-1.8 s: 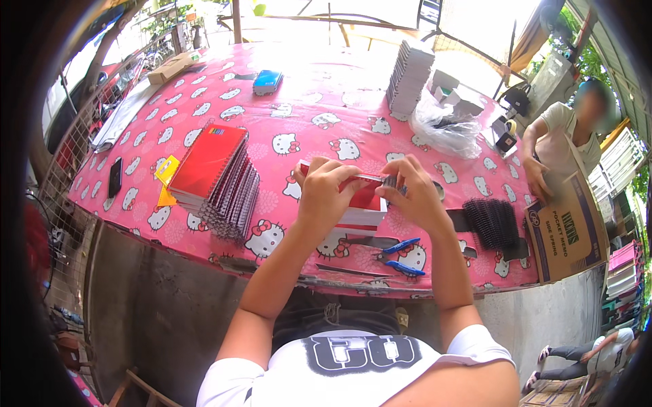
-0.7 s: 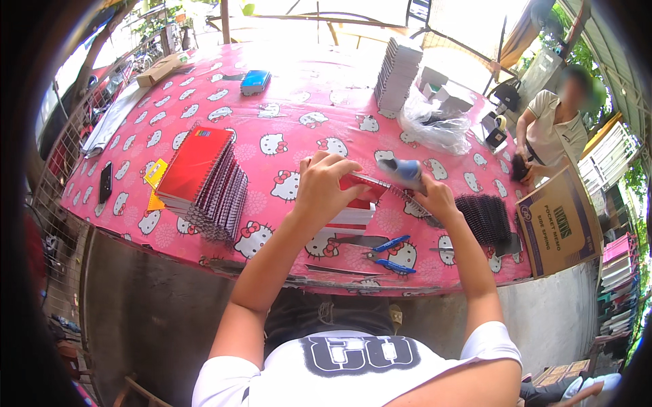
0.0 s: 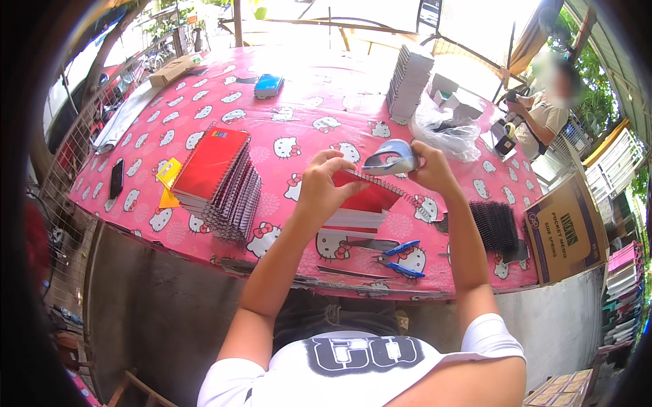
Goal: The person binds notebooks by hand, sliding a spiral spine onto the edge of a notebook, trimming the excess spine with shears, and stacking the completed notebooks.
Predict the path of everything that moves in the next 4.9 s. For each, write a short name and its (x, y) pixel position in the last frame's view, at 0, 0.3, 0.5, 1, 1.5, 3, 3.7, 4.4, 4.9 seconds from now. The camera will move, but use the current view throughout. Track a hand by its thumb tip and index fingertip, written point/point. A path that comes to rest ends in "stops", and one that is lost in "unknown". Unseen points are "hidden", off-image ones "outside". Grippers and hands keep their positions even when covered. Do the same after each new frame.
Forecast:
red notebook: (365, 192) (360, 190) (360, 188) (359, 196) (356, 197) (204, 163) stops
red notebook: hidden hidden hidden (329, 192) (329, 192) (329, 192) (342, 194) stops
blue slide sandal: (392, 160) (403, 144) (387, 150) (405, 189) stops
blue-handled shears: (398, 258) (398, 258) (398, 258) (394, 264) (392, 242) (423, 242) stops
black spiral spine: (390, 189) (378, 178) (370, 171) (378, 203) (373, 206) (185, 158) stops
left hand: (359, 183)/(350, 166) (339, 174)/(335, 156) (334, 177)/(332, 157) (369, 228)/(364, 218) (369, 230)/(362, 221) (169, 174)/(181, 170) (275, 209)/(278, 197) (293, 211)/(294, 201) (314, 213)/(309, 205)
right hand: (407, 173)/(403, 152) (395, 168)/(386, 148) (404, 166)/(406, 151) (395, 269)/(401, 246) (385, 254)/(400, 229) (245, 104)/(251, 116) (333, 216)/(315, 204) stops

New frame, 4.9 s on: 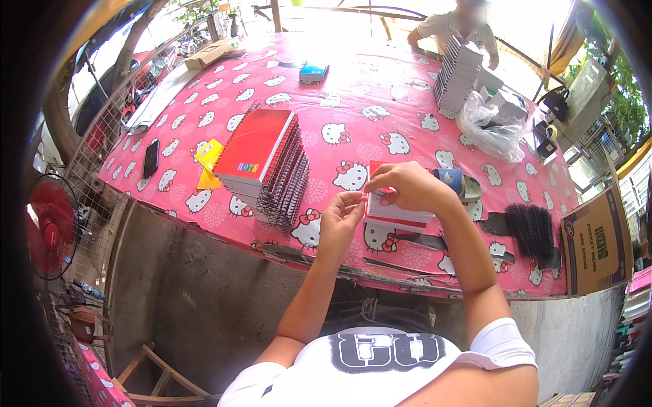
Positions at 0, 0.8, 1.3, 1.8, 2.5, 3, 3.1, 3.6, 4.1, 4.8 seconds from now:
red notebook: (399, 190) (400, 189) (401, 190) (414, 157) (407, 182) (422, 180) (419, 182) (422, 183) (421, 185) (413, 186)
black spiral spine: hidden hidden hidden hidden hidden hidden (517, 212) (469, 189) (460, 185) (448, 189)
left hand: (365, 202)/(361, 194) (371, 207)/(363, 196) (369, 206)/(362, 196) (371, 170)/(363, 163) (395, 185)/(394, 154) (420, 180)/(416, 175) (419, 181)/(414, 176) (427, 183)/(418, 177) stops
right hand: (385, 202)/(367, 190) (380, 205)/(367, 198) (379, 202)/(367, 195) (410, 176)/(400, 156) (408, 193)/(422, 180) (507, 223)/(512, 221) (512, 217)/(515, 215) (454, 190)/(456, 177) (449, 192)/(449, 180) (438, 188)/(443, 179)

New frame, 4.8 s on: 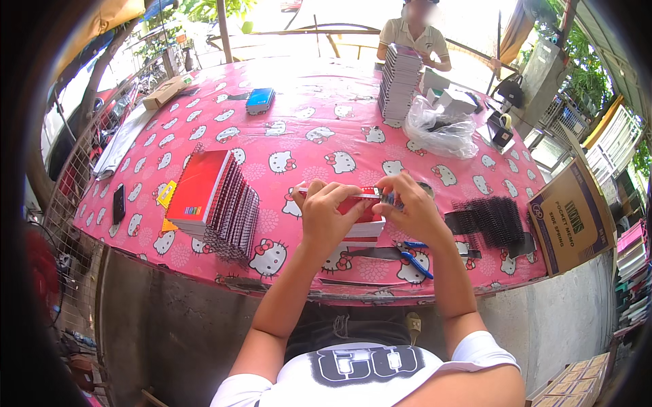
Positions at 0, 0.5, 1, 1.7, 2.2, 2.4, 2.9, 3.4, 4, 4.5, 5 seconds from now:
red notebook: (346, 205) (342, 210) (350, 208) (366, 204) (353, 205) (354, 204) (357, 203) (348, 203) (341, 190) (347, 206) (344, 205)
blue slide sandal: (420, 191) (420, 191) (420, 191) (395, 173) (383, 158) (375, 159) (398, 192) stops
blue-handled shears: (412, 255) (412, 255) (412, 255) (412, 255) (412, 255) (412, 255) (412, 255) (412, 255) (413, 256) (379, 246) (385, 268)
black spiral spine: (391, 199) (398, 214) (406, 220) (391, 196) (375, 192) (368, 190) (365, 188) (341, 185) (364, 189) (362, 211) (367, 204)
left hand: (368, 201)/(359, 193) (363, 213)/(357, 203) (363, 213)/(354, 198) (367, 199)/(354, 183) (334, 192)/(325, 171) (332, 193)/(325, 174) (334, 191)/(329, 171) (334, 195)/(330, 176) (350, 216)/(348, 212) (352, 234)/(351, 224) (353, 227)/(353, 217)
right hand: (381, 201)/(385, 191) (403, 204)/(404, 199) (429, 210)/(430, 188) (409, 186)/(406, 167) (386, 183)/(374, 161) (384, 176)/(374, 155) (424, 193)/(432, 174) (347, 212)/(346, 187) (413, 260)/(420, 241) (377, 259)/(382, 235) (396, 260)/(397, 237)

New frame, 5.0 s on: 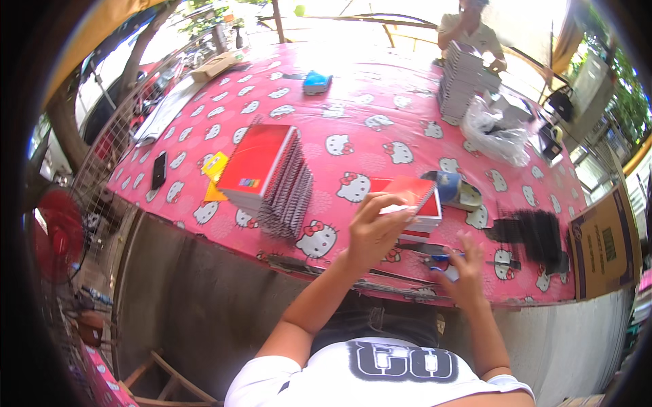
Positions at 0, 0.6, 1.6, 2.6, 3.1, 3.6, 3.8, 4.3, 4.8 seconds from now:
red notebook: (403, 196) (263, 151) (252, 155) stops
red notebook: (429, 207) (429, 207) (429, 207) (398, 203) (424, 181) (416, 187) (405, 181) stops
black spiral spine: (425, 198) (283, 157) (274, 158) stops
loose red notebook cover: hidden (372, 240) (418, 191) (401, 190) (406, 216) (411, 248) (411, 248) (402, 254) (419, 200)
left hand: (409, 220)/(412, 209) (222, 161)/(226, 161) (357, 210)/(344, 200) (353, 218)/(344, 208) (366, 184)/(354, 173) (385, 187)/(388, 164) (381, 187)/(380, 165) (382, 182)/(377, 157) (382, 178)/(376, 156)
right hand: (442, 259)/(448, 236) (274, 131)/(283, 114) (436, 196)/(453, 178) (391, 215)/(375, 206) (418, 190)/(406, 161) (431, 191)/(444, 174) (433, 236)/(445, 207) (421, 284)/(418, 258) (454, 194)/(446, 185)

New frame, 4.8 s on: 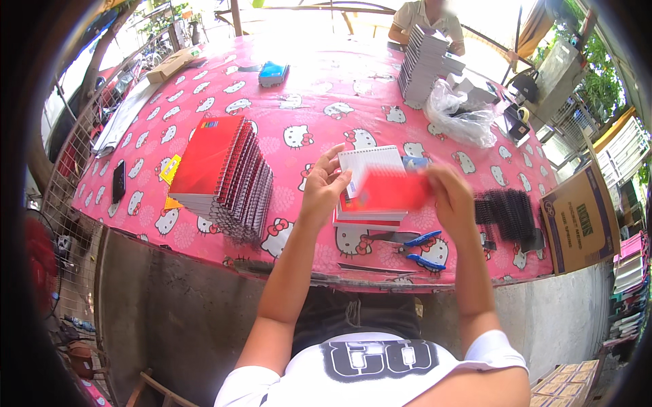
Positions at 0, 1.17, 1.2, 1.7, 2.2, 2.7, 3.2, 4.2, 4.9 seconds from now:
red notebook: (371, 166) (370, 177) (371, 177) (371, 179) (373, 177) (376, 180) (374, 183) (388, 179) (378, 178)
blue slide sandal: (418, 166) (418, 166) (418, 166) (418, 166) (418, 166) (418, 166) (418, 166) (436, 159) (404, 137)
black spiral spine: hidden (451, 175) (468, 183) (428, 177) (414, 174) (405, 176) (402, 178) (426, 187) (394, 166)
left hand: (348, 167)/(341, 145) (390, 172)/(385, 167) (392, 173)/(387, 167) (396, 176)/(388, 167) (395, 176)/(387, 169) (392, 181)/(387, 173) (388, 181)/(386, 173) (400, 182)/(393, 170) (361, 164)/(352, 143)
right hand: (426, 180)/(417, 171) (445, 180)/(455, 174) (459, 183)/(468, 180) (421, 187)/(422, 173) (411, 181)/(409, 174) (403, 180)/(409, 172) (402, 179)/(407, 171) (440, 169)/(442, 151) (411, 158)/(402, 133)

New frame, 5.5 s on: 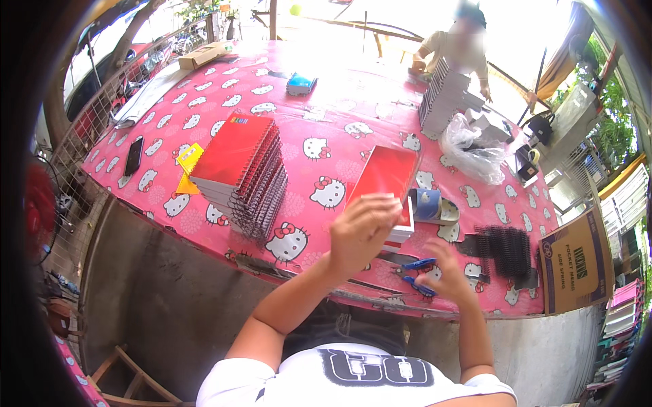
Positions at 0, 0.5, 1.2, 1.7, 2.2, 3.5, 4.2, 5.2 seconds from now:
red notebook: (384, 180) (383, 208) (230, 149) stops
blue-handled shears: (417, 275) (413, 257) (421, 271) stops
black spiral spine: (411, 181) (400, 217) (253, 158) hidden hidden hidden hidden hidden
left hand: (392, 217)/(392, 208) (388, 238)/(387, 232) (187, 148)/(178, 161) (187, 154)/(176, 151) (314, 304)/(311, 295) (302, 251)/(295, 243) (337, 277)/(329, 266) (314, 237)/(306, 229)
right hand: (417, 270)/(430, 242) (407, 269)/(420, 245) (415, 279)/(429, 262) (413, 277)/(430, 262) (408, 276)/(429, 260) (413, 277)/(432, 260) (416, 276)/(435, 258) (359, 227)/(347, 216)

